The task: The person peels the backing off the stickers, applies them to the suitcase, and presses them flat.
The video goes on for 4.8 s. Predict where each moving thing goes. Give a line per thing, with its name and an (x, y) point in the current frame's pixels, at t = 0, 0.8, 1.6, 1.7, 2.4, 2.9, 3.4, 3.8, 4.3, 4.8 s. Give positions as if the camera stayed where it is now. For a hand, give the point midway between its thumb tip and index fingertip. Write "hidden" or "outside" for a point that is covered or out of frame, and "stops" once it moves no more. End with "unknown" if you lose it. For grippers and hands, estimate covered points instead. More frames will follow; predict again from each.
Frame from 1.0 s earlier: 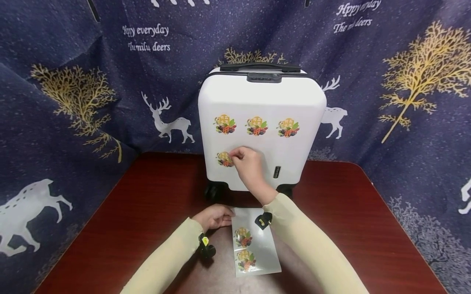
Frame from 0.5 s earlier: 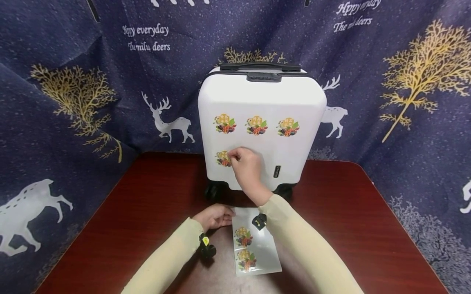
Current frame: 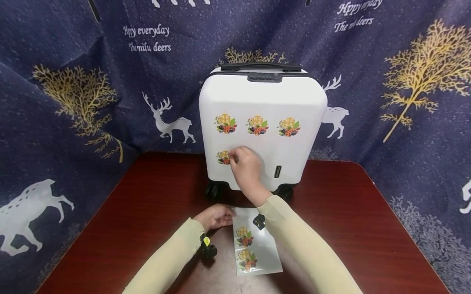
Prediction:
fruit sticker: (244, 237) (244, 237) (244, 238) (244, 238) (244, 237) (244, 237) (245, 236) (246, 235) (245, 227) (243, 223)
fruit sticker: (247, 260) (247, 260) (247, 260) (247, 261) (247, 260) (246, 260) (249, 260) (251, 257) (250, 248) (246, 244)
glossy sticker backing sheet: (257, 240) (257, 240) (257, 241) (257, 241) (256, 240) (255, 239) (256, 237) (258, 236) (257, 229) (253, 226)
right hand: (230, 154) (226, 153) (235, 162) (236, 166) (249, 194) (267, 210) (266, 220) (267, 219) (268, 212) (265, 209)

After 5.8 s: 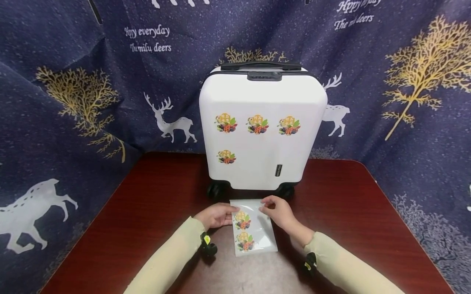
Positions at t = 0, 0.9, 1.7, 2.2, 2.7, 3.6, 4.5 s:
right hand: (260, 207) (242, 214) (240, 212) (240, 212) (244, 213) stops

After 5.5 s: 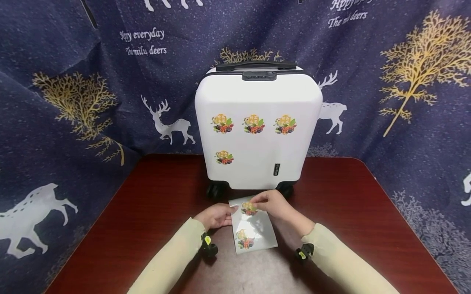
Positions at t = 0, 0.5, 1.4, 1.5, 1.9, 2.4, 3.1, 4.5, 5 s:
fruit sticker: (249, 209) (251, 182) (252, 161) stops
right hand: (252, 205) (253, 179) (255, 157) (256, 157) (254, 155) (253, 154) (253, 153) (257, 162) (259, 173)

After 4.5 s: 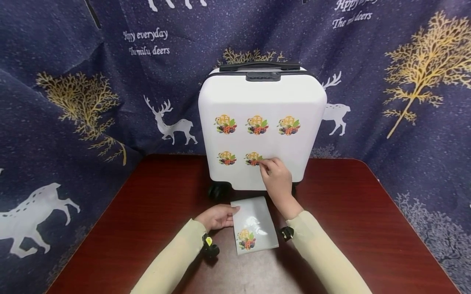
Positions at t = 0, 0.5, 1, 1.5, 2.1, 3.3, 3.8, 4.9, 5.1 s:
left hand: (241, 211) (241, 210) (240, 210) (240, 209) (241, 209) (240, 207) (241, 221) (240, 225) (240, 225)
right hand: (260, 163) (262, 174) (262, 189) (266, 205) (270, 219) (269, 224) (273, 227) (247, 228) (246, 229)

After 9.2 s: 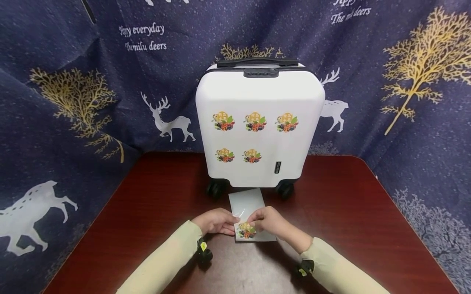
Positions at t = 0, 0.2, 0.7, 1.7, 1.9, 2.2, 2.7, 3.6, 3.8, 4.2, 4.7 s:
fruit sticker: (247, 230) (247, 230) (251, 230) (272, 186) (274, 180) (276, 173) (277, 168) (281, 160) stops
right hand: (249, 226) (249, 227) (253, 224) (274, 180) (277, 174) (280, 168) (282, 162) (285, 155) stops

